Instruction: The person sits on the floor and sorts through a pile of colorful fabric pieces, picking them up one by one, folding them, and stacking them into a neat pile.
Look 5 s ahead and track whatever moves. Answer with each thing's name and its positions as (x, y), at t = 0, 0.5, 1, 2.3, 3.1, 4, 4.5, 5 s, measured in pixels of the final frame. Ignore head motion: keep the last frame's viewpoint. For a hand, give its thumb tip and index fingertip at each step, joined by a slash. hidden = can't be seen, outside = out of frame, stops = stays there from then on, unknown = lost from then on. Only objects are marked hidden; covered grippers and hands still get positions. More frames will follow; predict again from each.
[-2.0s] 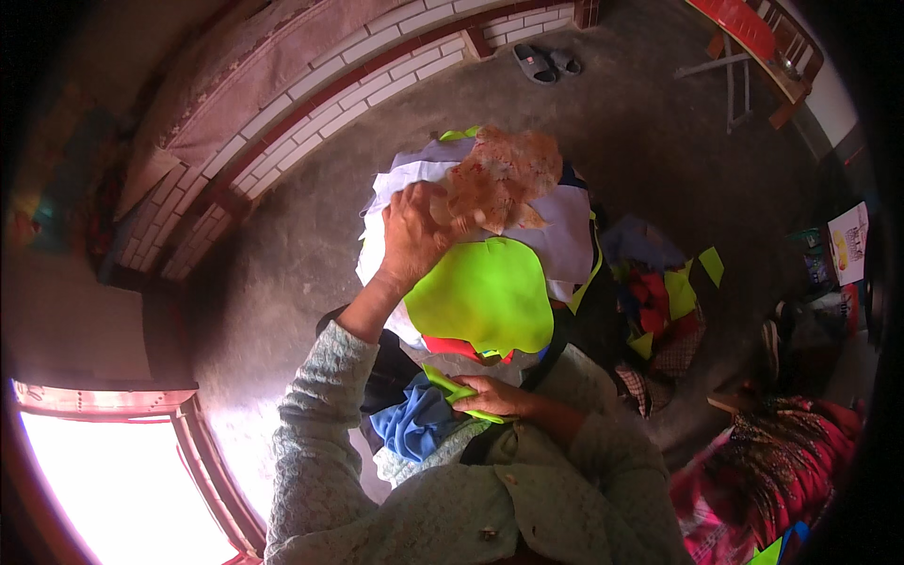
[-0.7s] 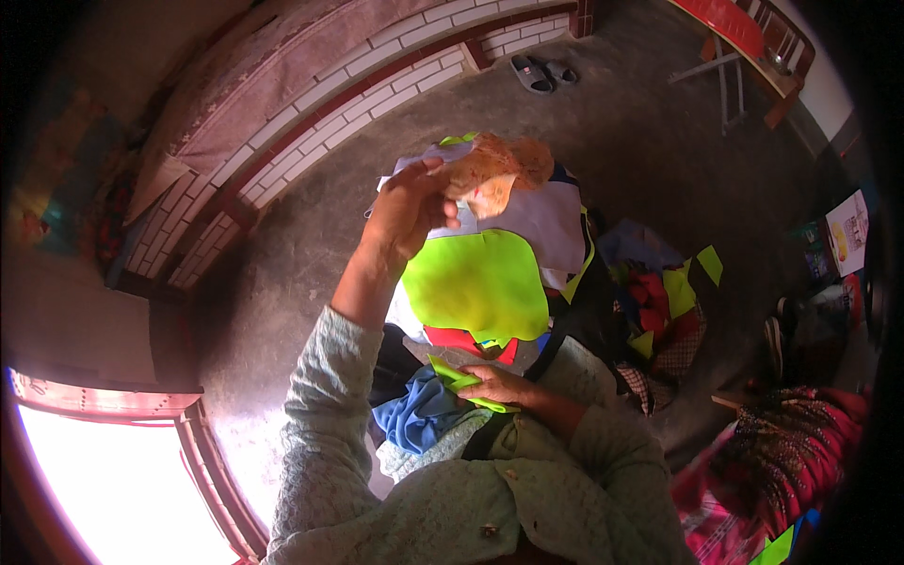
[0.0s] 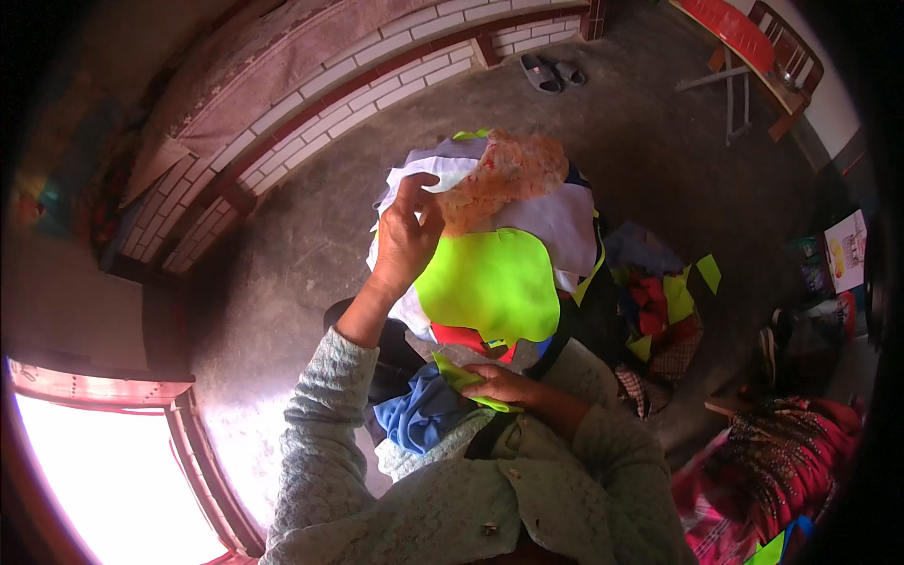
orange floral fabric piece: (497, 177) (488, 203) (489, 199) (529, 183) stops
neon green fabric piece: (463, 379) (460, 376) (457, 378) (458, 379) (480, 384) (499, 381) (490, 379) (490, 374)
left hand: (434, 209)/(432, 183) (456, 245)/(447, 221) (444, 254)/(434, 232) (535, 190)/(526, 143) (556, 208)/(548, 162) (559, 205)/(548, 159) (506, 184)/(494, 157) (325, 326)/(329, 320)
right hand: (462, 393)/(452, 382) (460, 394)/(450, 381) (458, 395)/(451, 380) (458, 397)/(451, 381) (470, 398)/(458, 375) (481, 379)/(474, 352) (480, 383)/(469, 349) (473, 373)/(464, 345)

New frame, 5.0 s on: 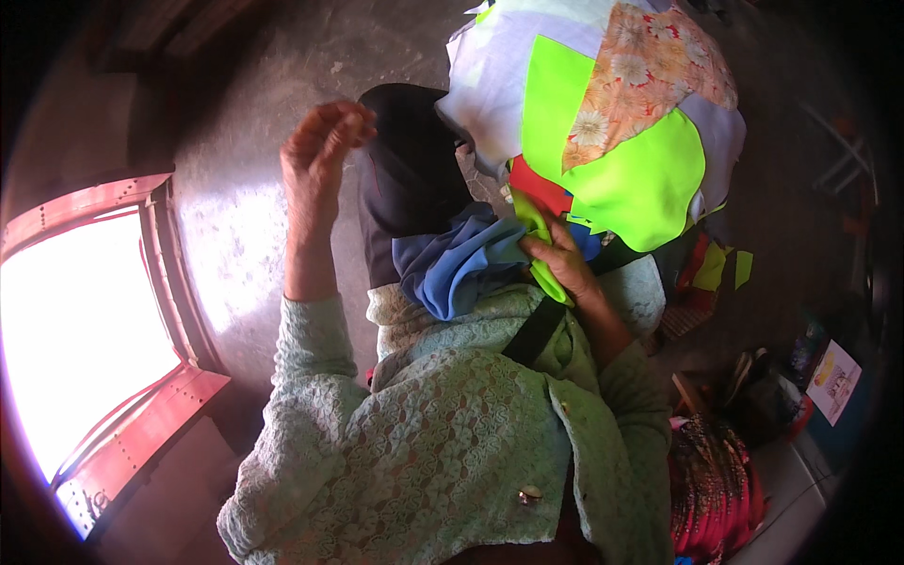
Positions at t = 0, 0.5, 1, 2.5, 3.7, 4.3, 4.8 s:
neon green fabric piece: (540, 247) (546, 255) (603, 266) (597, 249) (575, 264) (587, 263) (565, 276)
blue cloth: (459, 261) (490, 266) (296, 200) (388, 248) (400, 248) stops
left hand: (361, 117)/(368, 110) (481, 297)/(492, 244) (230, 227)/(259, 193) (480, 314)/(484, 270) (339, 165)/(341, 166) (443, 199)/(442, 169) (553, 292)/(564, 219)
right hand: (523, 238)/(521, 198) (535, 259)/(525, 231) (595, 262)/(585, 247) (594, 248)/(588, 231) (569, 266)/(555, 248) (628, 209)/(596, 190) (601, 240)/(589, 206)

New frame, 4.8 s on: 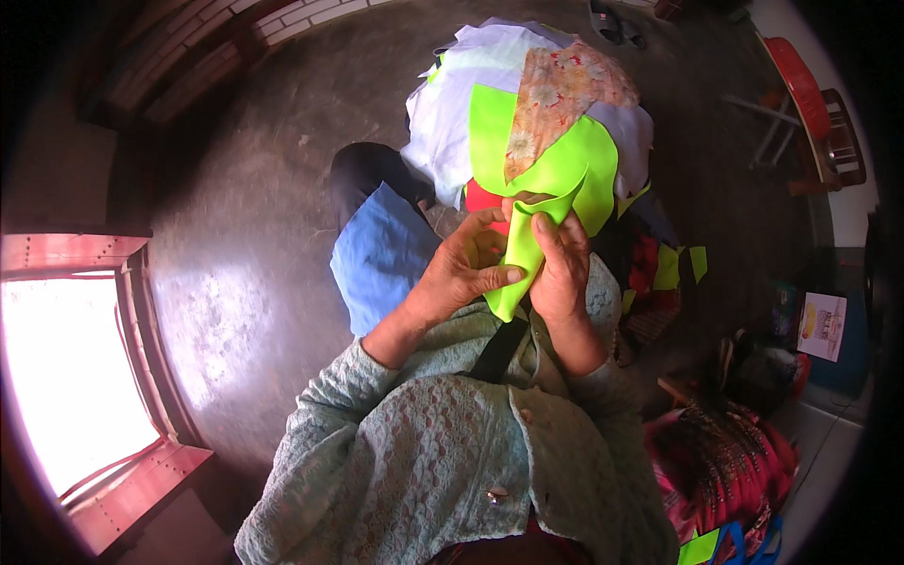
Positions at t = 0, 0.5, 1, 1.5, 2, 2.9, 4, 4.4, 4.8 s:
neon green fabric piece: (523, 254) (536, 232) (518, 245) (550, 116) (558, 53) (559, 37) (576, 41) (576, 41) hidden
left hand: (516, 270)/(514, 218) (516, 266)/(517, 231) (519, 263)/(518, 237) (494, 95)/(511, 84) (511, 45)/(526, 42) (549, 65)/(555, 47) (552, 66)/(547, 43) (556, 95)/(577, 63) unknown
right hand: (544, 218)/(530, 196) (543, 211)/(540, 196) (536, 213)/(533, 198) (597, 118)/(598, 109) (585, 92)/(582, 78) (571, 97)/(567, 89) (595, 313)/(593, 313) (630, 272)/(639, 270) (651, 279)/(678, 276)

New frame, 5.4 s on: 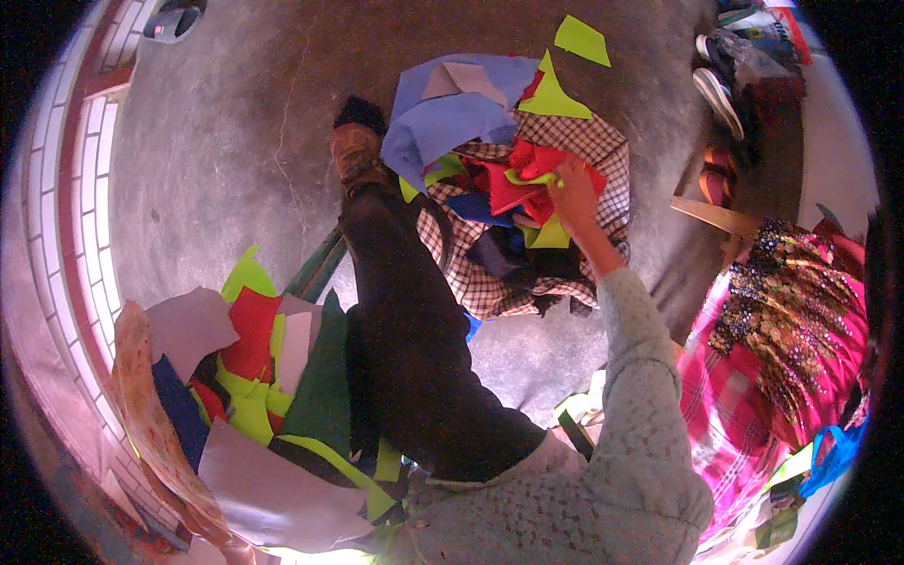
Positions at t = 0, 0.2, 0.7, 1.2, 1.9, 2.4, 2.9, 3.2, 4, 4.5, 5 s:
bunch of colorful fabric scraps: (534, 179) (529, 163) (539, 152) (546, 152) (530, 158) (538, 163) (540, 180) (530, 202) (607, 242) (574, 256) (522, 240)
magenta fabric piece: hidden hidden hidden hidden hidden hidden hidden hidden (553, 201) (530, 229) hidden
right hand: (551, 183)/(555, 169) (553, 138)/(553, 121) (551, 123)/(554, 102) (563, 102)/(560, 91) (538, 162)/(544, 139) (559, 182)/(568, 139) (558, 170)/(567, 159) (534, 217)/(547, 189) (614, 257)/(622, 240) (580, 276)/(586, 246) (495, 266)/(506, 239)

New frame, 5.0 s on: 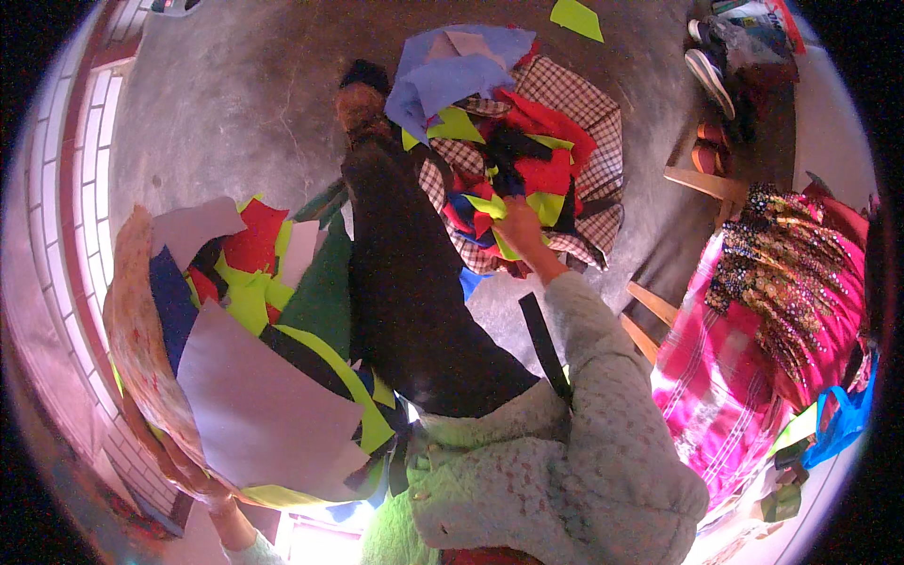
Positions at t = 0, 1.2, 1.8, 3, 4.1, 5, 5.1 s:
bunch of colorful fabric scraps: (520, 195) (628, 158) (624, 167) (533, 149) (691, 209) (576, 335) (575, 342)
magenta fabric piece: hidden (601, 131) (598, 133) (521, 134) (730, 153) (594, 290) (588, 297)
left hand: (222, 471)/(150, 424) (169, 432)/(137, 392) (164, 413)/(135, 383) (192, 442)/(150, 415) (153, 388)/(122, 363) (271, 538)/(260, 521) (334, 527)/(331, 515)
right hand: (493, 225)/(503, 199) (639, 182)/(648, 157) (637, 205)/(641, 167) (550, 164)/(552, 142) (753, 243)/(745, 222) (627, 336)/(599, 317) (612, 340)/(581, 322)

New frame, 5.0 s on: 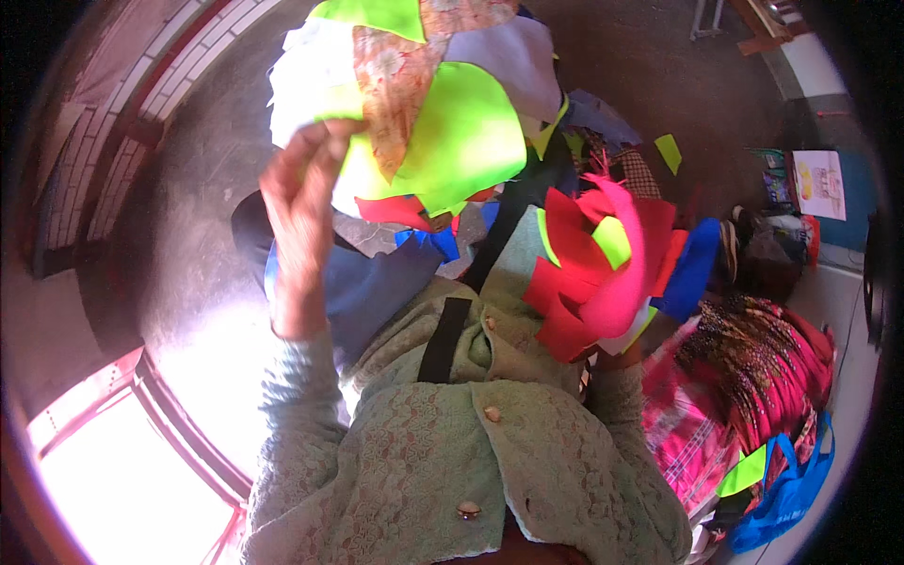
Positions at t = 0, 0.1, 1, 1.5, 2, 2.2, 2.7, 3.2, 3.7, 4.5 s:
magenta fabric piece: (621, 268) (616, 270) (522, 247) (484, 232) (388, 159) (391, 98) (389, 110) (389, 108) (379, 94) (379, 94)
left hand: (346, 139)/(358, 121) (412, 201)/(425, 189) (504, 254)/(521, 241) (433, 237)/(460, 216) (272, 154)/(314, 112) (229, 76)/(286, 27) (307, 88)/(314, 81) (336, 35)/(337, 30) (294, 48)/(277, 19) (433, 78)/(409, 28)

